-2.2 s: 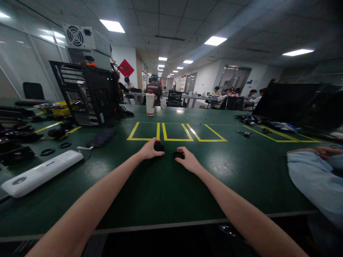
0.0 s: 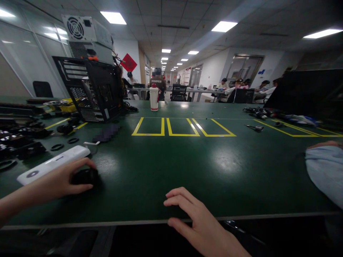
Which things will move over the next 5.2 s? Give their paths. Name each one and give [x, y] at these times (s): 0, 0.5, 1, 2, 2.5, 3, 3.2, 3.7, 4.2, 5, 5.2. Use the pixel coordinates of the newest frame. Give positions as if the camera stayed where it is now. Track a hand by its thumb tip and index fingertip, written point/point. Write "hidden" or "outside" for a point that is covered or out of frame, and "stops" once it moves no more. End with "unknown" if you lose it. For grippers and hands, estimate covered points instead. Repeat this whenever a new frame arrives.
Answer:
black cylindrical lens barrel: [85, 177] [164, 148] [168, 145] [169, 147] [169, 148] [168, 145] [168, 145] [169, 147] [169, 149] [106, 182] [121, 170]
left hand: [99, 180]/[103, 166] [168, 155]/[168, 146] [175, 152]/[172, 139] [173, 154]/[174, 137] [173, 154]/[177, 137] [174, 153]/[170, 134] [174, 154]/[170, 137] [175, 155]/[174, 139] [174, 157]/[173, 140] [113, 184]/[119, 170] unknown
right hand: [174, 221]/[164, 207] [172, 148]/[171, 146] [174, 149]/[173, 143] [175, 148]/[174, 140] [175, 148]/[174, 141] [174, 149]/[173, 142] [174, 149]/[173, 143] [174, 151]/[173, 144] [174, 149]/[173, 144] [191, 145]/[188, 142] [198, 145]/[195, 143]

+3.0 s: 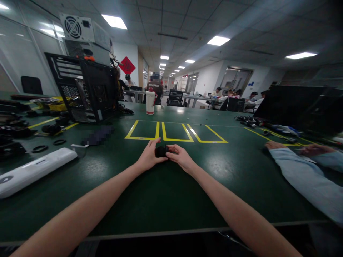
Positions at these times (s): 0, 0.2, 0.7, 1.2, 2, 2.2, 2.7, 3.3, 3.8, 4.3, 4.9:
black cylindrical lens barrel: [161, 151] [161, 150] [162, 152] [162, 154] [90, 189] [109, 176] [139, 154] [162, 143] [161, 149] [159, 158] [158, 157]
left hand: [166, 159]/[163, 139] [167, 159]/[164, 142] [168, 161]/[167, 144] [167, 162]/[166, 145] [99, 191]/[107, 176] unknown
right hand: [167, 154]/[167, 148] [167, 155]/[167, 148] [166, 156]/[166, 149] [167, 155]/[166, 150] [184, 151]/[181, 148] [191, 151]/[188, 149] [165, 155]/[163, 152] [168, 143]/[166, 141] [166, 152]/[164, 144] [163, 158]/[163, 151] [162, 157]/[163, 151]

